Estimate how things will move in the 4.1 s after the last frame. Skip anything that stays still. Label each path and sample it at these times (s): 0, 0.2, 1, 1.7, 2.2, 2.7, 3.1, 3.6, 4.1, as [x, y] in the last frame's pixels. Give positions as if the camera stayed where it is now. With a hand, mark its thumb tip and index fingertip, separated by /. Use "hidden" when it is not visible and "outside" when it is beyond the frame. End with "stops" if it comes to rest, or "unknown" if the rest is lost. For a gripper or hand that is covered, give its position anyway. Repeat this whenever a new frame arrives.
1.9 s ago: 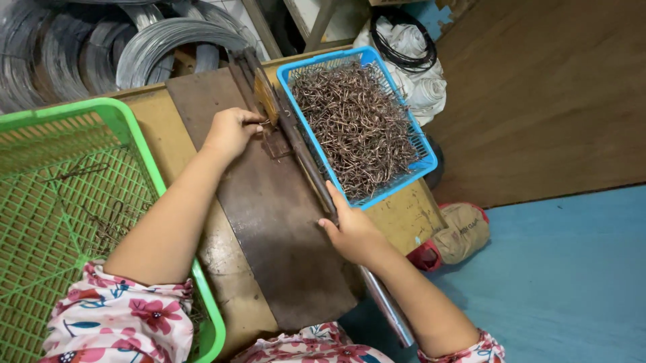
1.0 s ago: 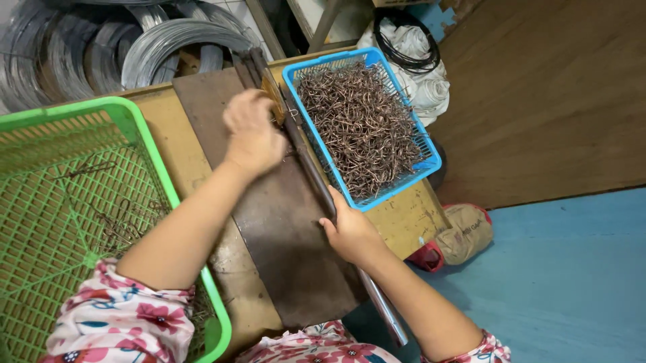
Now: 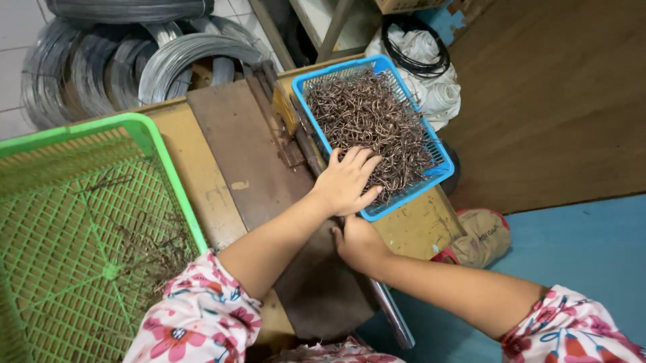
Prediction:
long steel cutter lever: [334, 201] [335, 202] [332, 203] [334, 200] [335, 202] [340, 200] [342, 201] [351, 197] [334, 205]
bent copper wire piece: [289, 130] [289, 130] [289, 130] [289, 130] [289, 130] [298, 130] [285, 131] [290, 163] [279, 205]
left hand: [379, 190]/[378, 158] [379, 191]/[378, 158] [377, 192]/[376, 154] [376, 192]/[375, 153] [280, 148]/[252, 126] [278, 127]/[277, 127] [269, 128]/[269, 134] [276, 168]/[275, 162] [266, 203]/[263, 204]
right hand: [329, 229]/[343, 227] [331, 230]/[345, 228] [331, 228]/[343, 233] [330, 231]/[340, 229] [341, 238]/[341, 196] [341, 232]/[340, 190] [347, 234]/[343, 188] [352, 230]/[348, 179] [334, 240]/[339, 198]

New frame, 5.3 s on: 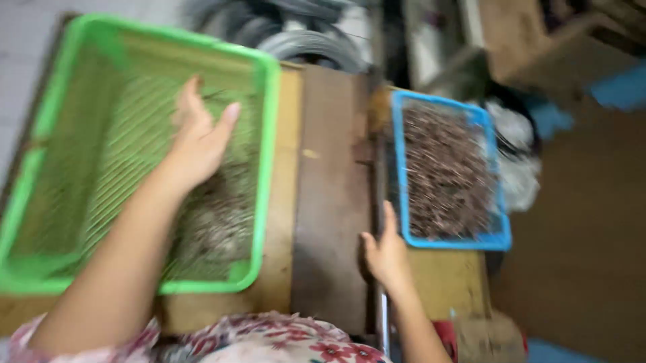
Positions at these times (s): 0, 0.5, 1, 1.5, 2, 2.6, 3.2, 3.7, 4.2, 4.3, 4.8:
long steel cutter lever: [383, 207] [388, 200] [387, 201] [386, 203] [385, 201] [385, 200] [376, 203] [395, 210] [400, 208] [400, 208] [390, 204]
bent copper wire piece: hidden hidden hidden [228, 160] [240, 153] [240, 150] [283, 150] [339, 130] [349, 129] [351, 131] [361, 131]
left hand: [232, 111]/[192, 79] [219, 148]/[209, 145] [225, 163]/[224, 160] [223, 168]/[228, 159] [233, 162]/[240, 159] [233, 142]/[247, 144] [269, 161]/[278, 151] [327, 138]/[331, 130] [333, 136]/[339, 128] [335, 136]/[340, 129] [350, 135]/[355, 128]
right hand: [368, 238]/[390, 204] [377, 227]/[395, 194] [375, 227]/[393, 194] [373, 229]/[391, 195] [372, 228]/[391, 195] [372, 226]/[392, 194] [362, 233]/[383, 199] [385, 234]/[401, 198] [388, 238]/[404, 204] [388, 238]/[404, 203] [382, 239]/[397, 204]

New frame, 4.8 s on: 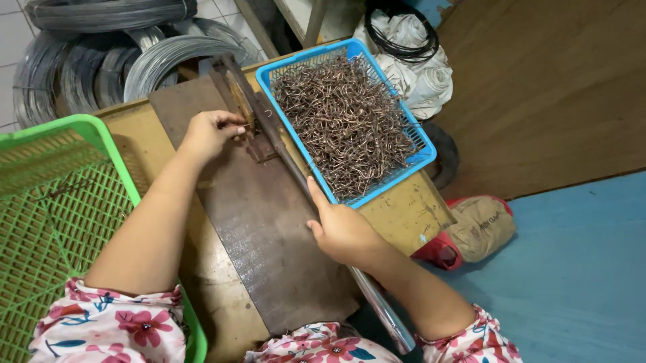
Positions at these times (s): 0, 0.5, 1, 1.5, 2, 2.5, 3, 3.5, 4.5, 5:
long steel cutter lever: [306, 188] [303, 192] [304, 194] [312, 199] [312, 199] [310, 197] [307, 191] [307, 190] [299, 191] [308, 184]
bent copper wire piece: [252, 123] [257, 120] [258, 121] [251, 124] [251, 124] [251, 124] hidden hidden [241, 126] [252, 140]
left hand: [245, 132]/[247, 123] [249, 133]/[251, 123] [245, 133]/[241, 115] [338, 168]/[343, 137] [350, 175]/[345, 144] [347, 173]/[345, 141] [347, 172]/[348, 136] [346, 175]/[346, 138] [235, 124]/[234, 122] [240, 144]/[239, 136]
right hand: [314, 226]/[314, 182] [310, 228]/[310, 184] [311, 226]/[312, 185] [310, 224]/[318, 199] [295, 223]/[317, 212] [305, 220]/[318, 212] [312, 217]/[322, 214] [309, 217]/[318, 213] [305, 224]/[305, 182] [308, 214]/[311, 167]

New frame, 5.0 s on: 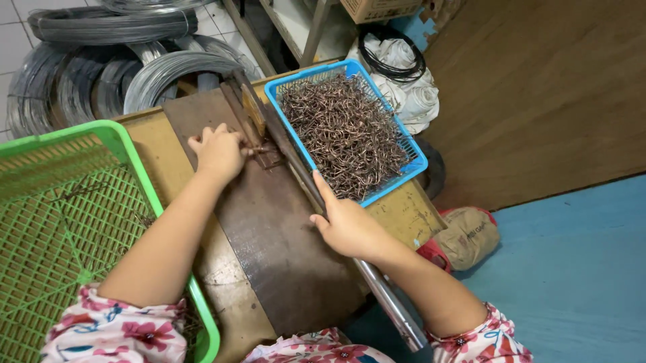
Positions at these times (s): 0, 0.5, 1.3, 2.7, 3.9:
long steel cutter lever: [315, 192] [309, 202] [309, 202] [304, 186] [303, 188]
bent copper wire piece: [257, 150] [247, 207] hidden hidden hidden
left hand: [244, 154]/[244, 147] [241, 203]/[228, 211] [306, 172]/[284, 126] [156, 222]/[147, 192] [118, 217]/[117, 208]
right hand: [316, 220]/[317, 175] [308, 234]/[314, 194] [310, 238]/[315, 199] [309, 215]/[305, 176] [300, 219]/[302, 180]

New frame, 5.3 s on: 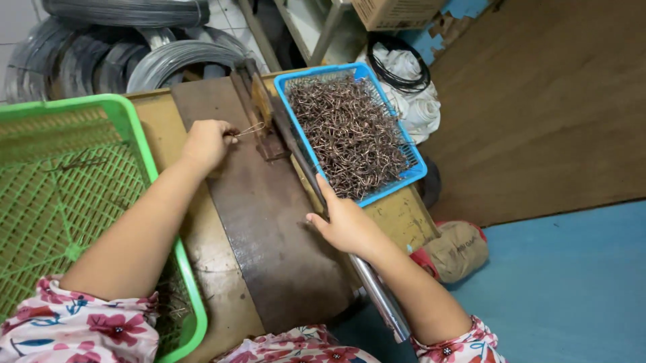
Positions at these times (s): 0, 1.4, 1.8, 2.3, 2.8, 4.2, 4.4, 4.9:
bent copper wire piece: [249, 130] [268, 119] [268, 118] hidden hidden hidden [260, 123] [261, 124]
left hand: [235, 141]/[237, 134] [253, 128]/[244, 95] [353, 169]/[351, 140] [355, 171]/[351, 138] [351, 172]/[352, 138] [263, 145]/[238, 113] [259, 133]/[256, 120] [254, 129]/[257, 123]
right hand: [312, 221]/[321, 178] [312, 218]/[317, 180] [303, 218]/[322, 198] [304, 215]/[319, 202] [310, 214]/[322, 208] [314, 215]/[322, 180] [312, 216]/[315, 181] [314, 217]/[317, 178]

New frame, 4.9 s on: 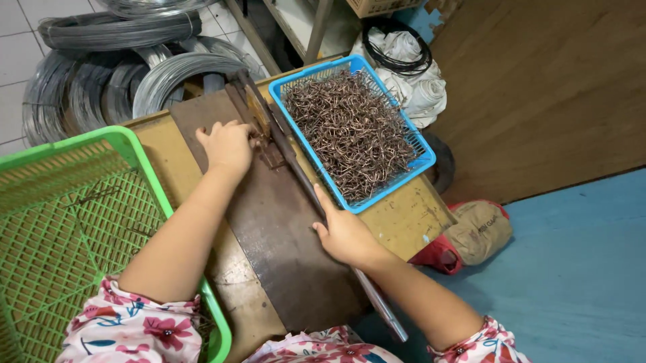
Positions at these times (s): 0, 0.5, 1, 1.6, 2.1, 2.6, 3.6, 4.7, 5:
long steel cutter lever: [317, 203] [318, 197] [311, 199] [314, 202] [311, 197] [312, 182] [309, 181] stops
bent copper wire piece: [255, 141] [259, 165] [275, 202] hidden hidden hidden hidden hidden hidden
bent copper wire piece: hidden hidden hidden hidden hidden hidden [123, 231] [150, 242] [150, 241]
left hand: [253, 144]/[254, 138] [249, 170]/[249, 168] [269, 192]/[259, 199] [287, 189]/[234, 115] [166, 218]/[99, 202] [165, 225]/[151, 204] [96, 212]/[121, 210] [133, 265]/[136, 256] [143, 268]/[145, 269]
right hand: [318, 229]/[318, 189] [321, 225]/[321, 188] [317, 231]/[318, 197] [320, 232]/[324, 197] [318, 230]/[319, 192] [320, 215]/[320, 180] [319, 218]/[318, 183] stops

